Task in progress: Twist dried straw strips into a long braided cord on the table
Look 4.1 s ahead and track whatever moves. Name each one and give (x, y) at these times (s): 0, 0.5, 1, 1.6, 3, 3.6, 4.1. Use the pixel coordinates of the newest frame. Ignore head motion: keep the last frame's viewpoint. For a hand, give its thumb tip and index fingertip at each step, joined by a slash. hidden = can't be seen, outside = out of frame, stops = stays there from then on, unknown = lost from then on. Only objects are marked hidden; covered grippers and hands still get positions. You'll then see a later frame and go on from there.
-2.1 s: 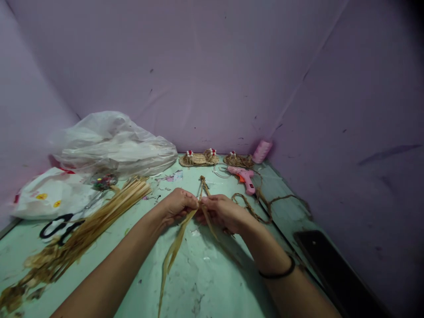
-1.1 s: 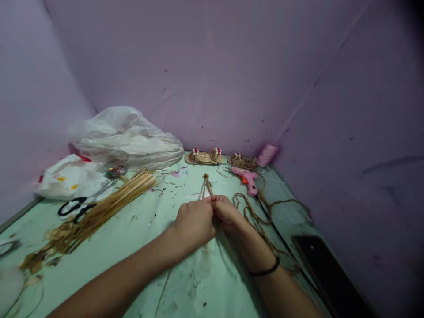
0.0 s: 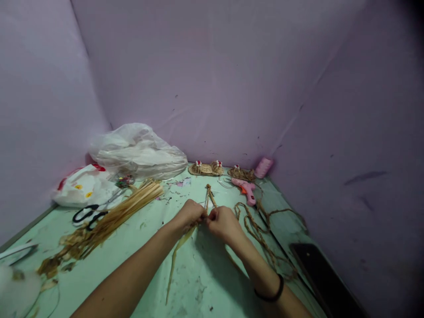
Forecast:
left hand: (205, 220)/(202, 216) (204, 217)/(204, 218) (203, 218)/(201, 220) (207, 227)/(205, 229) (206, 218)/(204, 219) (201, 223)/(198, 229) (198, 211)/(198, 216)
right hand: (207, 224)/(206, 228) (203, 227)/(205, 232) (205, 217)/(205, 219) (207, 221)/(207, 218) (213, 212)/(211, 215) (205, 220)/(206, 222) (203, 221)/(205, 222)

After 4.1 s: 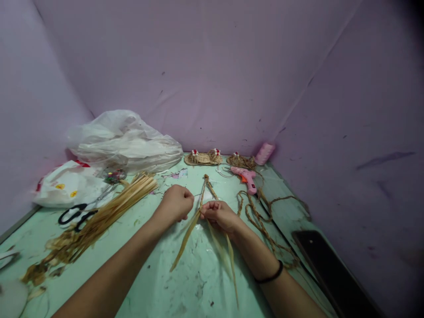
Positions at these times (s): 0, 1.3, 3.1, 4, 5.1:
left hand: (195, 204)/(196, 209) (204, 216)/(198, 218) unknown
right hand: (201, 214)/(203, 216) (206, 216)/(206, 217) (202, 217)/(202, 217) (206, 220)/(206, 224) (202, 218)/(202, 220)

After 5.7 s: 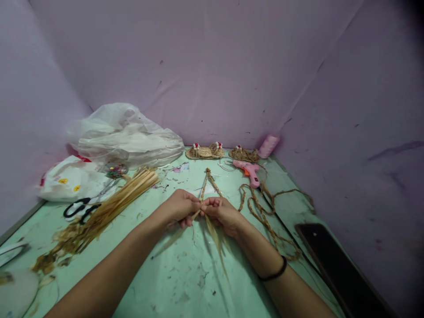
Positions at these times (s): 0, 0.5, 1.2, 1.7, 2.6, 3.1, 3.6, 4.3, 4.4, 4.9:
braided straw cord: (202, 195) (203, 196) (204, 197) (202, 199) (201, 197) (203, 200) (205, 203) (201, 201) (202, 202) (200, 205)
left hand: (200, 204)/(200, 212) (205, 208)/(202, 213) (200, 215)/(198, 217) (202, 212)/(195, 213) (207, 231)/(206, 233) unknown
right hand: (201, 209)/(204, 210) (203, 211)/(204, 209) (205, 221)/(204, 223) unknown

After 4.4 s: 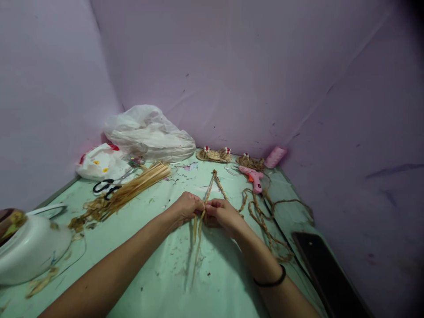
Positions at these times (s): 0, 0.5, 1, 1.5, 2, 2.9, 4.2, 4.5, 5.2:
dried straw strip: hidden hidden hidden (149, 174) (184, 203) (165, 216) (160, 206) (173, 236) (177, 223)
left hand: (204, 208)/(203, 209) (190, 203)/(187, 210) (153, 172)/(155, 173) (151, 174)/(153, 176) (178, 200)/(179, 204) (184, 193)/(184, 195) (173, 191)/(174, 193) (190, 212)/(192, 216) (199, 209)/(196, 214)

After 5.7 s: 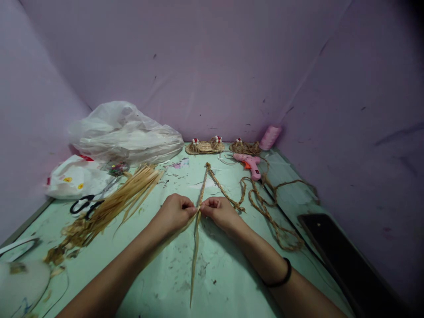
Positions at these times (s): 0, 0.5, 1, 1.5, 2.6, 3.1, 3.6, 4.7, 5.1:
dried straw strip: (170, 238) (170, 251) (208, 261) (225, 262) (225, 240) hidden hidden hidden hidden
left hand: (196, 211)/(194, 218) (195, 211)/(193, 215) (202, 212)/(198, 212) (202, 213)/(197, 214) (202, 211)/(199, 215) (200, 212)/(199, 216) (202, 209)/(198, 213) (194, 204)/(196, 201) (199, 215)/(198, 219)
right hand: (200, 209)/(203, 212) (200, 209)/(202, 211) (201, 210)/(202, 211) (202, 207)/(203, 213) (206, 210)/(209, 213) (204, 220)/(200, 223) (205, 204)/(203, 206) (200, 210)/(204, 216) (203, 213)/(203, 217)

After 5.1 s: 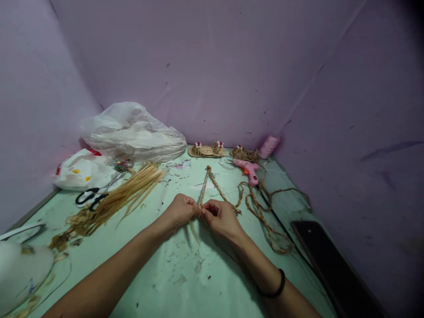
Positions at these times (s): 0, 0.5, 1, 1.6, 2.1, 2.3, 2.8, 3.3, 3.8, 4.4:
right hand: (202, 211)/(201, 215) (196, 217)/(197, 224) (209, 234)/(207, 248) (202, 255)/(204, 269) (203, 258)/(203, 270) (203, 259)/(204, 271) (204, 254)/(207, 268) (200, 212)/(203, 215) (198, 212)/(203, 215) (199, 215)/(200, 215)

